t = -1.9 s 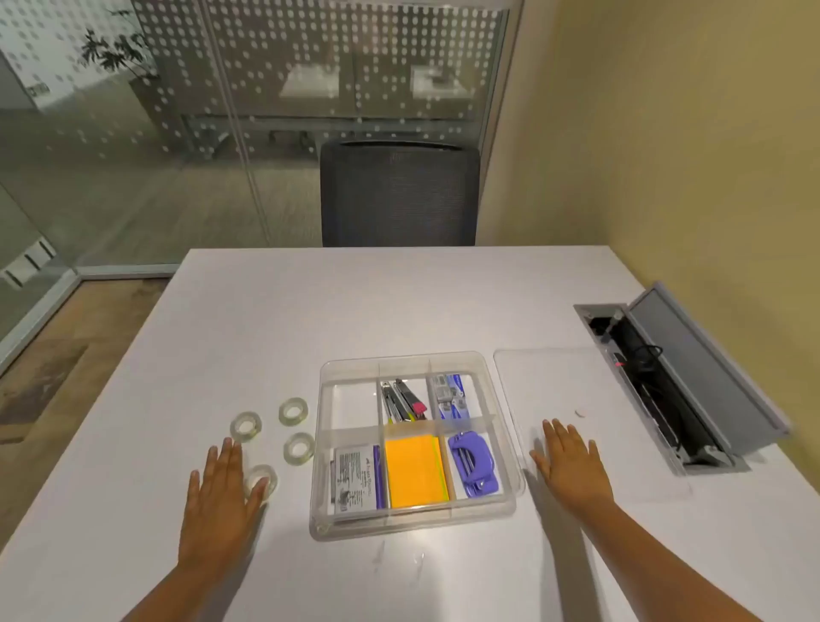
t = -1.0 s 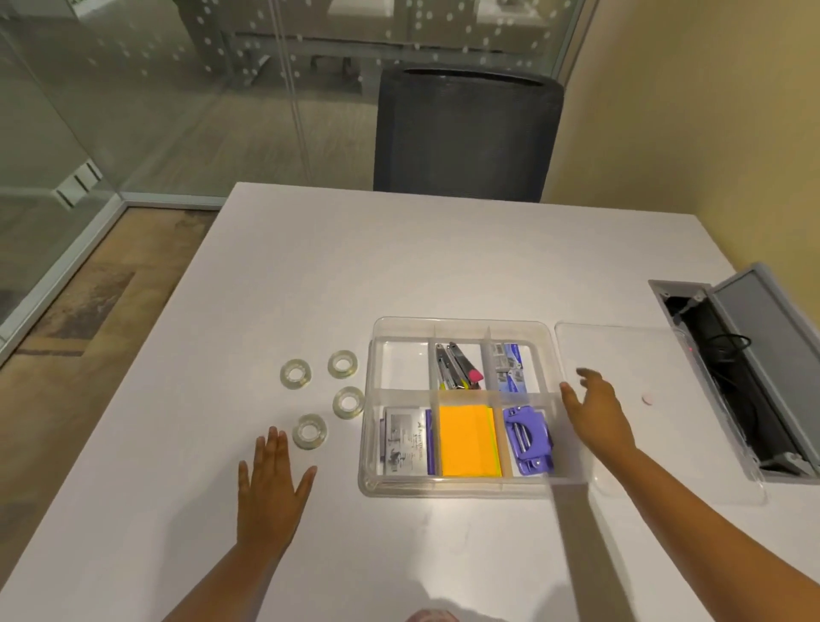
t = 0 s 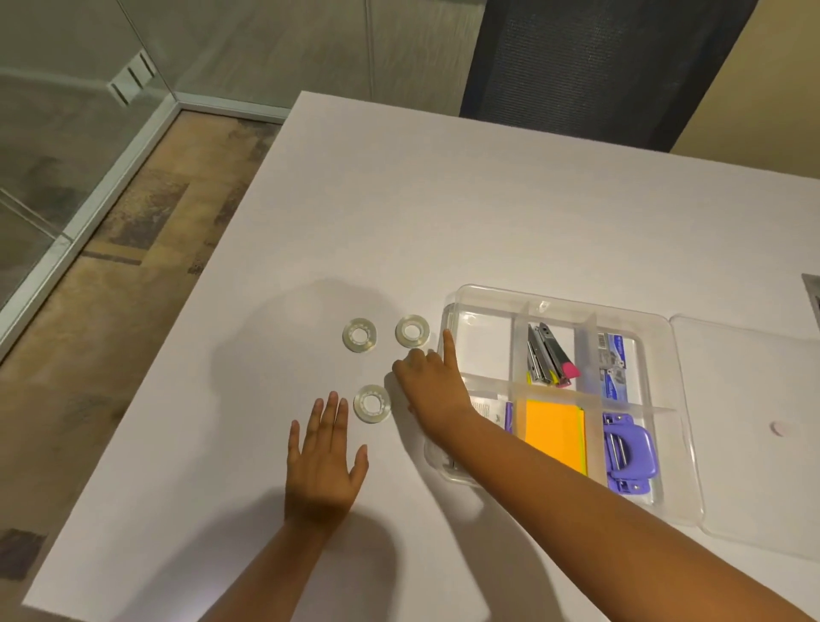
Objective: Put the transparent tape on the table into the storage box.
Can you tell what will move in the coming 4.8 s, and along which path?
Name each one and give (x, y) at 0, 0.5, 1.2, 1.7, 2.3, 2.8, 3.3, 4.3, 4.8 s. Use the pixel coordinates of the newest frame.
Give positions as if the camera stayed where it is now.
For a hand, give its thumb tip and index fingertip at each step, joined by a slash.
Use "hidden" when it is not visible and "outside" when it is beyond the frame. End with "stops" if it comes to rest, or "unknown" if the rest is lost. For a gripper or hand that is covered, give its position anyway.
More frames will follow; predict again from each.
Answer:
transparent tape roll: (427, 352) (439, 327) (468, 327) (472, 330) (472, 330) hidden hidden hidden hidden
transparent tape roll: (372, 403) (372, 403) (372, 403) (367, 403) (403, 362) (482, 333) (472, 325) stops
right hand: (421, 390)/(410, 367) (435, 340)/(445, 304) (467, 341)/(477, 320) (375, 400)/(363, 365) (394, 379)/(391, 331) (478, 345)/(486, 318) (468, 337)/(479, 314) (410, 367)/(401, 322) (399, 356)/(399, 318)

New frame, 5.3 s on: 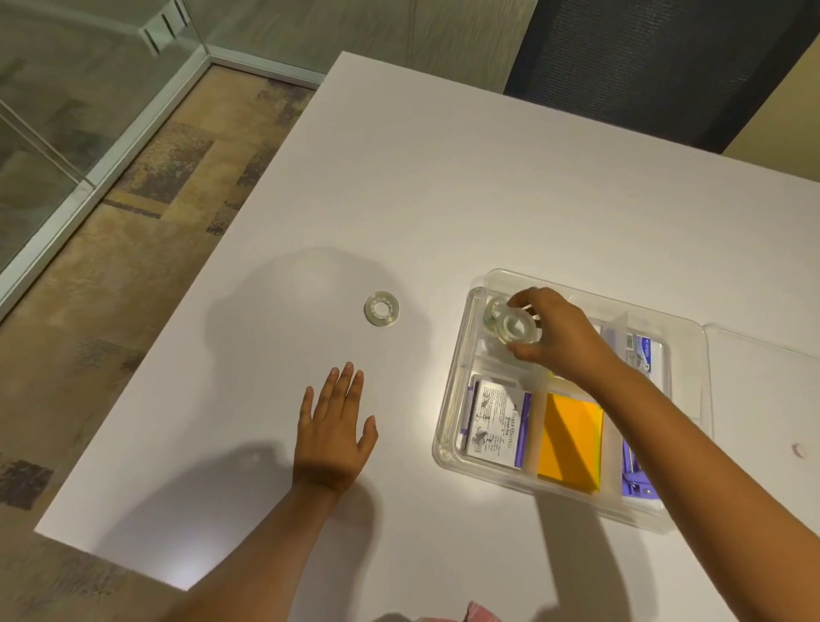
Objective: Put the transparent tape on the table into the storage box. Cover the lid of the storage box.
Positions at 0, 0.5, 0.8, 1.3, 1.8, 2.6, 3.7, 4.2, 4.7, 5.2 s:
transparent tape roll: (516, 327) (507, 345) (500, 344) (494, 346) (494, 346) hidden hidden hidden hidden hidden
transparent tape roll: (382, 308) (382, 308) (382, 308) (382, 308) (382, 308) (509, 324) (503, 344) stops
clear plastic lid: (774, 442) (774, 442) (774, 442) (774, 442) (774, 442) (774, 442) (774, 442) (774, 442) (774, 442) outside
left hand: (370, 415)/(355, 377) (369, 415)/(355, 376) (371, 408)/(356, 377) (368, 413)/(354, 377) (373, 414)/(355, 379) (375, 409)/(354, 377) (380, 411)/(355, 378) (382, 418)/(355, 379) (422, 415)/(415, 378) (469, 383)/(458, 339)
right hand: (505, 350)/(508, 307) (492, 343)/(531, 331) (489, 341)/(519, 344) (482, 308)/(501, 310) (391, 335)/(371, 293) (495, 332)/(523, 308) (599, 367)/(615, 358) (741, 513)/(765, 490) (711, 559)/(717, 549) outside

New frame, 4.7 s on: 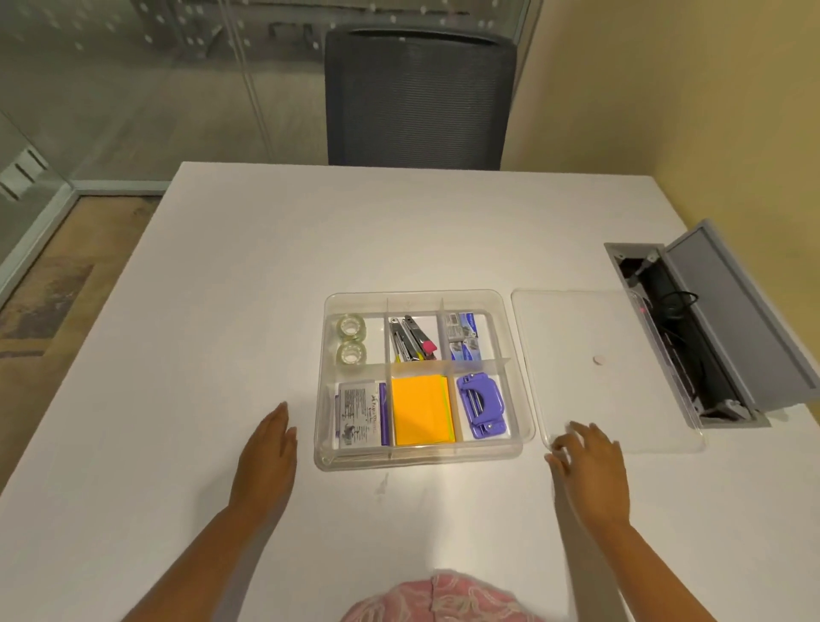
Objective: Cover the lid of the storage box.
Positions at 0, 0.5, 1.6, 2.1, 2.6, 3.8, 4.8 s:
clear plastic lid: (600, 365) (625, 342) (464, 304) (440, 381) (441, 350) (414, 347) (415, 369)
clear compartment storage box: (420, 376) (420, 376) (420, 376) (402, 376) (412, 376) stops
left hand: (291, 429)/(282, 403) (307, 385)/(296, 355) (333, 314)/(309, 279) (442, 401)/(407, 339) (295, 409)/(297, 425) (303, 356)/(321, 362) (315, 371)/(310, 371)
right hand: (555, 463)/(559, 454) (618, 373)/(618, 359) (718, 221)/(706, 229) (542, 313)/(570, 287) (566, 293)/(579, 279) (506, 312)/(512, 300) (499, 366)/(514, 346)

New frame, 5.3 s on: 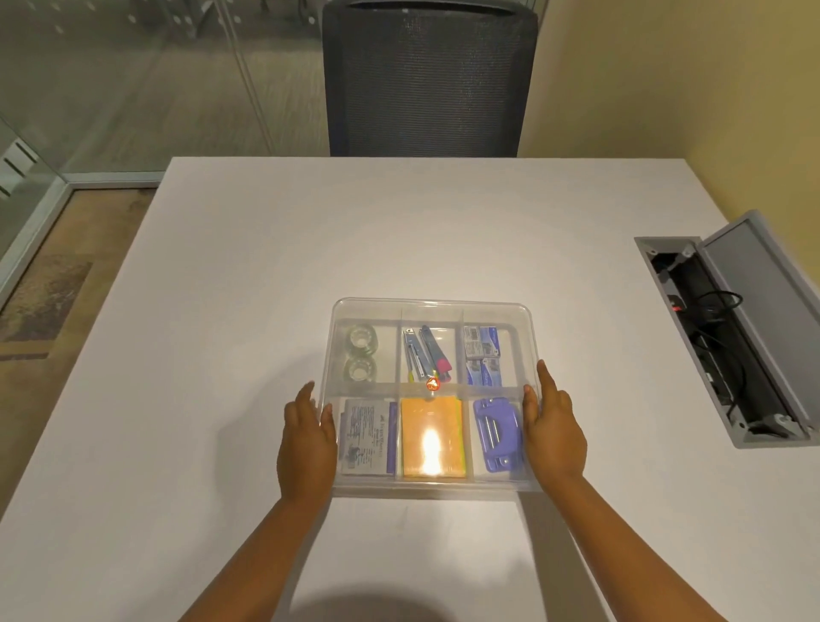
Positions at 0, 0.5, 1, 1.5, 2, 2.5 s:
left hand: (328, 407)/(316, 392) (374, 348)/(344, 313) (378, 345)/(349, 310) (392, 402)/(367, 356) (392, 433)/(373, 386) (397, 437)/(374, 391)
right hand: (529, 388)/(542, 363) (486, 329)/(501, 297) (474, 325)/(489, 293) (477, 398)/(489, 347) (479, 426)/(486, 380) (481, 430)/(488, 374)

